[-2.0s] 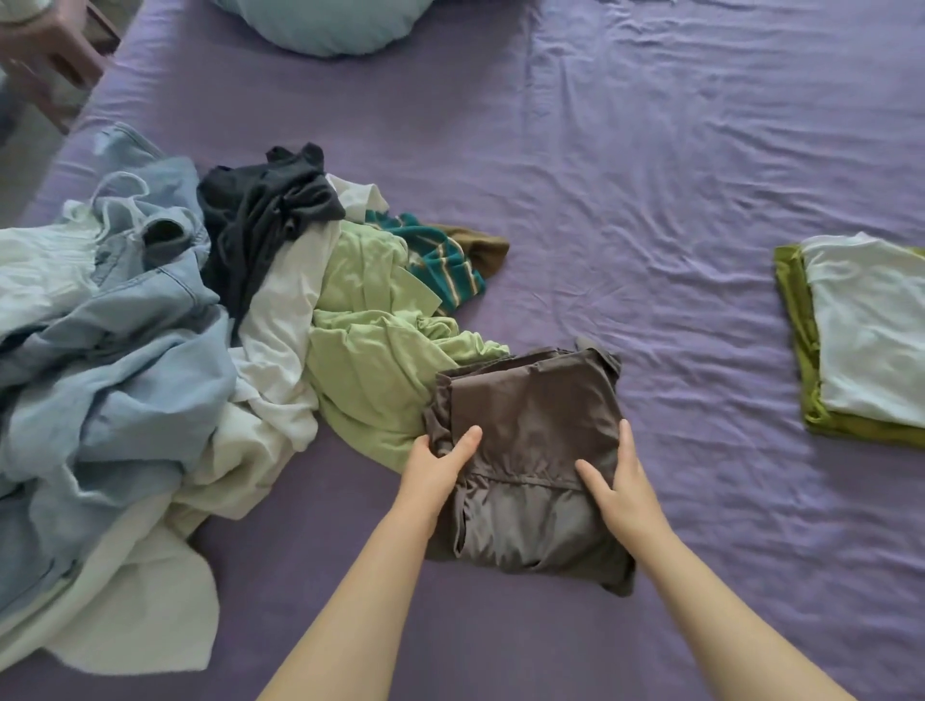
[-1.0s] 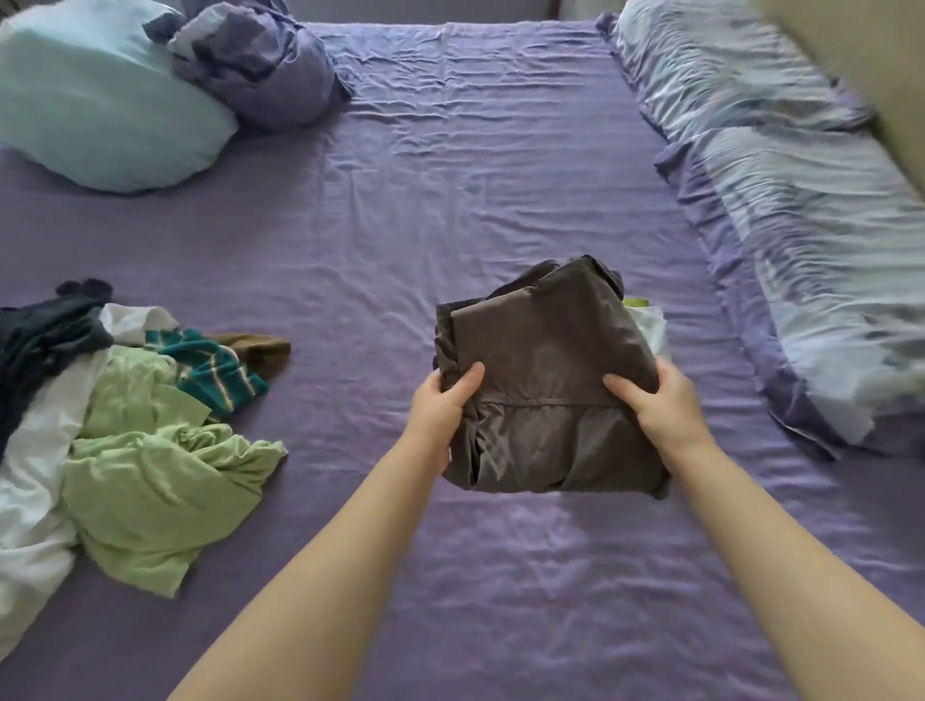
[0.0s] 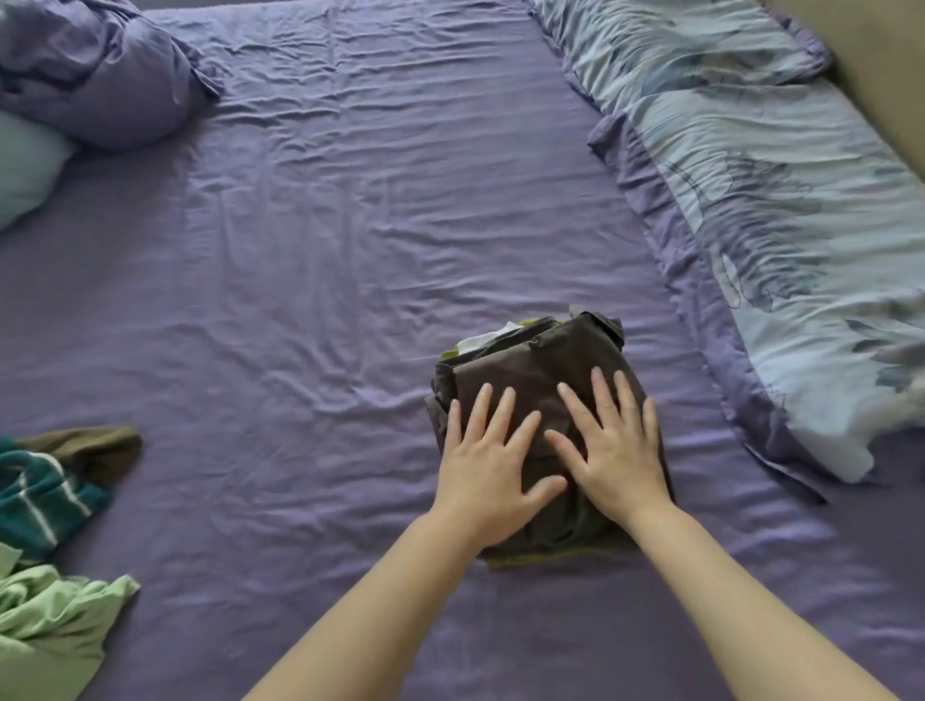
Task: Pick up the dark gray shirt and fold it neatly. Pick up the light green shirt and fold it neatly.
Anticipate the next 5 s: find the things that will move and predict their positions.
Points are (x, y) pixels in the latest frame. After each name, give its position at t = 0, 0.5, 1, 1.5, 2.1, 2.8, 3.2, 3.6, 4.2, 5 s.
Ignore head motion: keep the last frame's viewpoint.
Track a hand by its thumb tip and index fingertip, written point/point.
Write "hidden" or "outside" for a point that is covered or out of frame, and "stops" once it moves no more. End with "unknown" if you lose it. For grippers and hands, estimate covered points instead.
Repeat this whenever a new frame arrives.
dark gray shirt: (543, 426) (542, 431) (565, 416) stops
light green T-shirt: (51, 624) (51, 624) (51, 624) (51, 624) (50, 601) outside hidden hidden hidden hidden
left hand: (560, 474)/(538, 404) (521, 481)/(498, 416) (318, 591)/(310, 556) outside outside unknown
right hand: (549, 431)/(562, 382) (539, 440)/(559, 396) (357, 557)/(364, 507) outside/(113, 661) (40, 650)/(42, 633) unknown

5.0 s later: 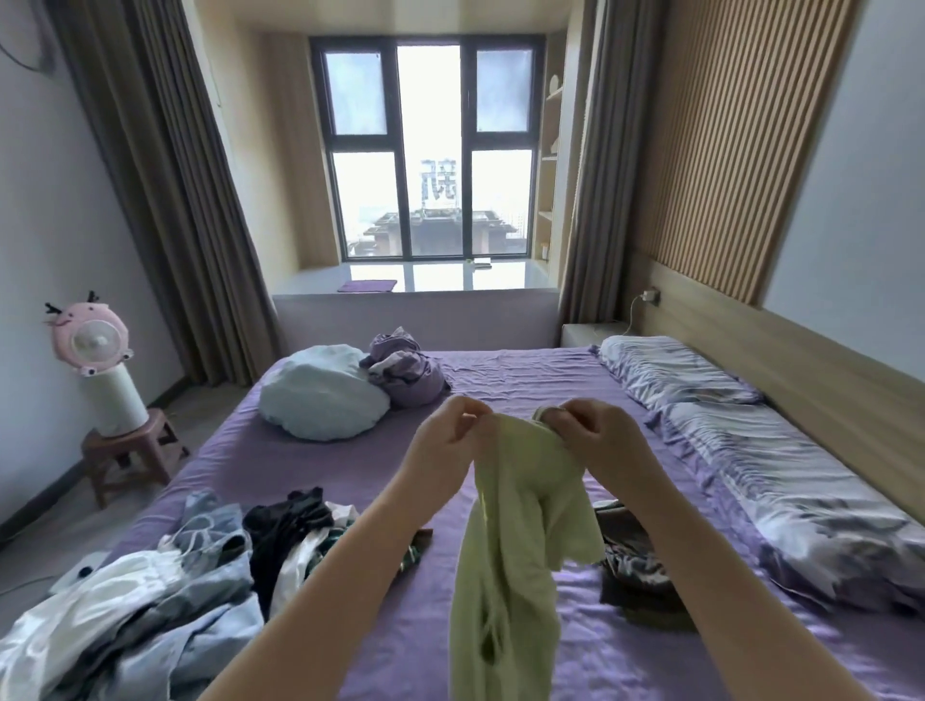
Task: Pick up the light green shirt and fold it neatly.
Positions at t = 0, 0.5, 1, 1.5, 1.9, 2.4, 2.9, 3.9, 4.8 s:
light green T-shirt: (517, 549) (534, 567) (548, 573) (559, 615) (593, 647) (549, 682) (546, 660) (569, 569) (543, 509)
left hand: (485, 423)/(491, 421) (469, 353)/(473, 352) (494, 378)/(490, 382) (525, 517)/(532, 515) (460, 609)/(452, 620) (540, 496)/(548, 514) (513, 550)/(508, 518) (475, 423)/(502, 416) (410, 342)/(410, 351)
right hand: (542, 411)/(550, 431) (558, 437)/(588, 444) (598, 400)/(586, 403) (568, 420)/(562, 428) (669, 419)/(654, 415) (542, 542)/(530, 485) (533, 506)/(531, 503) (595, 394)/(599, 402) (665, 367)/(668, 360)

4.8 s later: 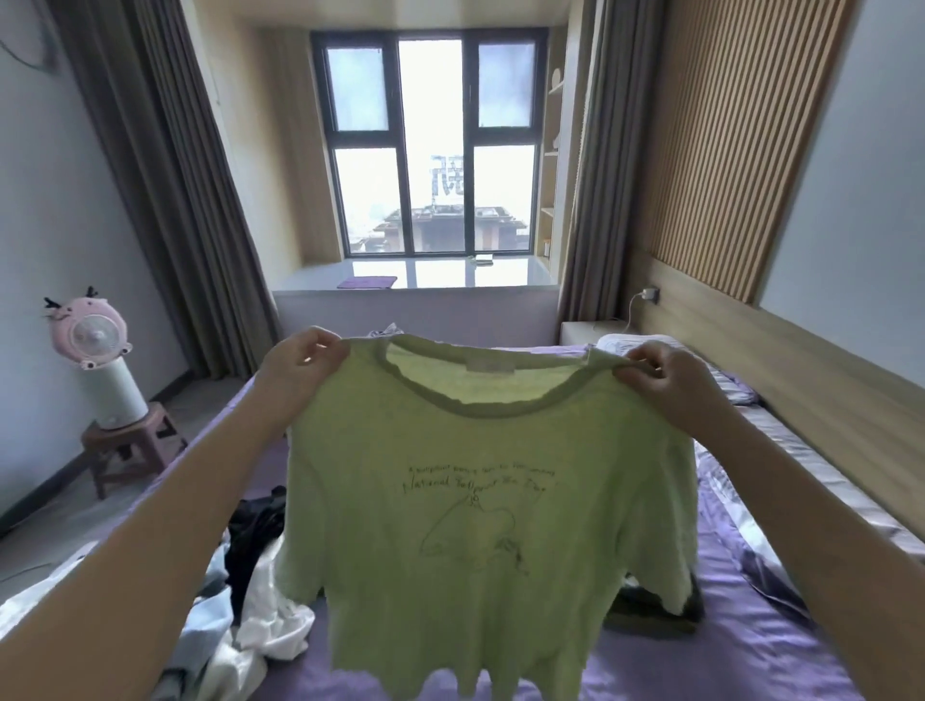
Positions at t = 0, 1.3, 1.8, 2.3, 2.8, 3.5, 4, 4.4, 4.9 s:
light green T-shirt: (480, 513) outside outside outside outside (444, 638) (452, 664) (450, 670) (451, 653)
left hand: (349, 342)/(350, 351) (218, 417)/(226, 423) (140, 493)/(166, 492) (316, 582)/(309, 600) (362, 630)/(362, 636) (383, 540)/(381, 546) (438, 627)/(446, 591) (517, 606)/(526, 596) (574, 556)/(555, 555)
right hand: (614, 369)/(619, 362) (651, 426)/(709, 488) (646, 538)/(742, 611) (578, 591)/(617, 629) (550, 608)/(549, 616) (524, 541)/(526, 547) (571, 644)/(578, 629) (572, 662)/(575, 658) (657, 606)/(659, 600)

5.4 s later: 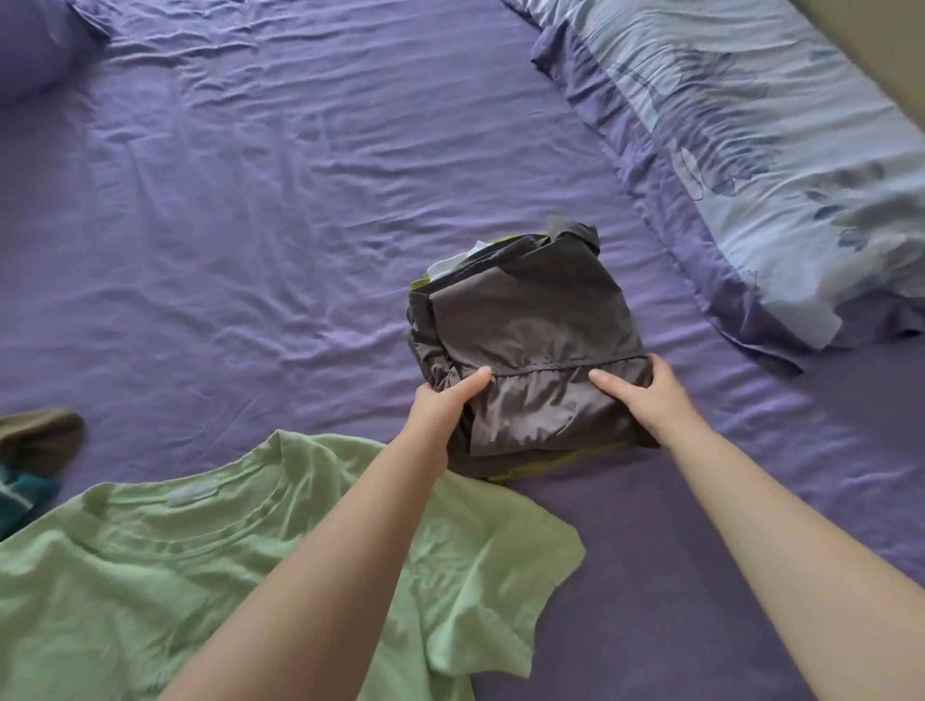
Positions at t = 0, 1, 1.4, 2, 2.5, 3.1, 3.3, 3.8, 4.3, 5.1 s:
dark gray shirt: (532, 347) (663, 366) stops
light green T-shirt: (246, 600) (246, 600) (237, 650) (266, 628) (239, 629) (228, 678) outside stops
folded olive green garment: (549, 463) (688, 532) stops
folded pale blue garment: (455, 262) (571, 297) (571, 297) (571, 297) (571, 297) (571, 297) (571, 297) (571, 297) (571, 297) hidden
left hand: (493, 372)/(480, 380) (467, 454)/(482, 436) (416, 458)/(422, 448) (372, 434)/(362, 419) (486, 536)/(492, 514) (521, 581)/(492, 494) (483, 587)/(452, 523) (506, 670)/(483, 590) (478, 665)/(462, 590) outside
right hand: (587, 373)/(620, 361) (642, 437)/(648, 387) (521, 478)/(496, 433) (483, 450)/(496, 451) (532, 558)/(559, 537) (604, 541)/(604, 528) (515, 617)/(507, 587) (493, 503)/(493, 471) (467, 540)/(452, 499) outside/(170, 681)

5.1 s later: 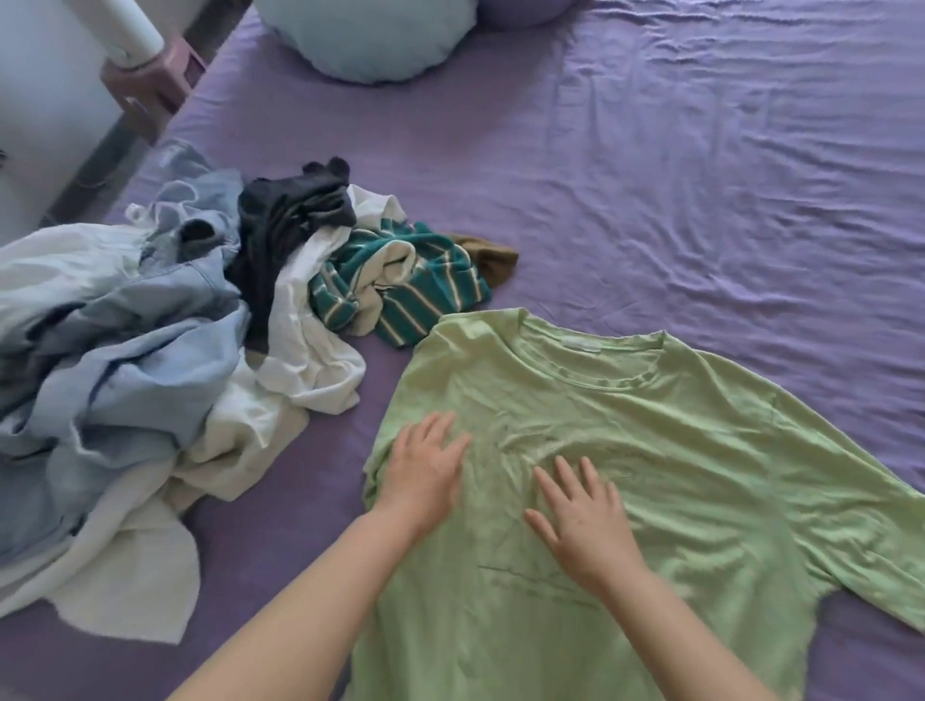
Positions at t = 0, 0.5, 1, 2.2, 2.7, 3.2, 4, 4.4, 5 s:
light green T-shirt: (585, 528) (567, 493) (536, 457) (520, 472) (558, 493) (573, 467) (567, 540) (568, 590) (546, 654)
left hand: (455, 458)/(468, 421) (451, 388)/(460, 377) (448, 364)/(446, 362) (274, 353)/(287, 330) (495, 334)/(494, 305) (513, 283)/(510, 281) (472, 569)/(462, 502) (374, 693)/(363, 664) outside
right hand: (523, 504)/(534, 458) (464, 370)/(475, 339) (446, 341)/(434, 329) (521, 344)/(517, 331) (640, 334)/(646, 314) (704, 318)/(707, 315) (548, 620)/(571, 564) outside/(470, 669) outside

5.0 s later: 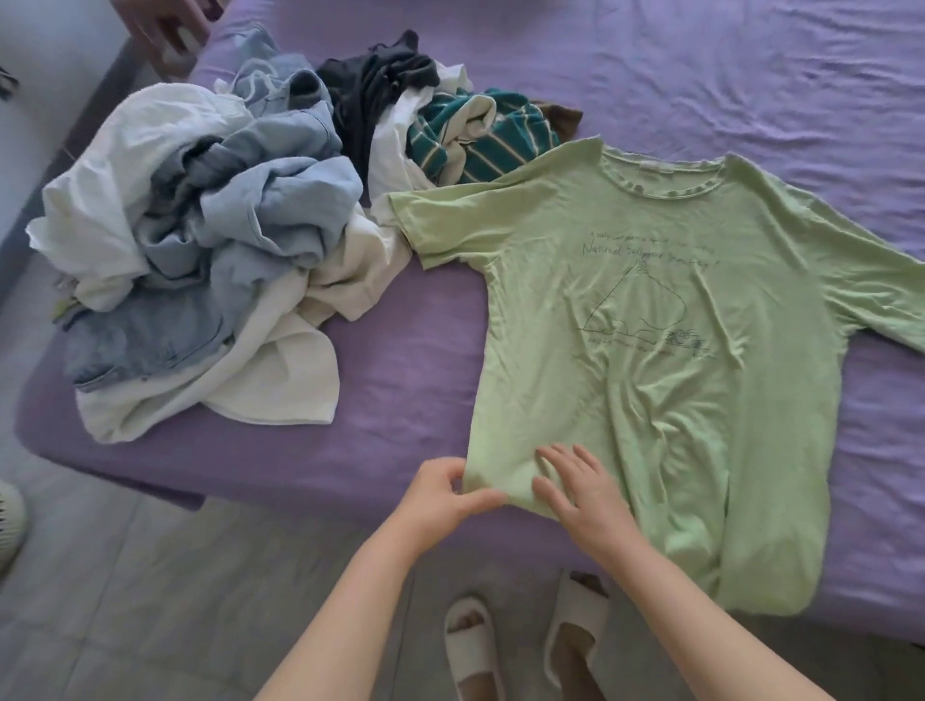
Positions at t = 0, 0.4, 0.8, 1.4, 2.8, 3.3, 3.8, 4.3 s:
light green T-shirt: (658, 361) (643, 374) (643, 370) (643, 370) (668, 377) (676, 378) (658, 367) (652, 317)
left hand: (503, 495)/(499, 482) (443, 494)/(433, 504) (471, 487)/(457, 469) (708, 513)/(716, 499) (778, 603)/(767, 596) (786, 604)/(786, 592) (777, 464)/(784, 456) (799, 355)/(818, 331)
right hand: (534, 476)/(536, 443) (548, 510)/(547, 482) (619, 525)/(622, 501) (780, 543)/(802, 531) (842, 582)/(843, 577) (871, 625)/(860, 579) (850, 462)/(845, 441) (847, 325)/(853, 312)

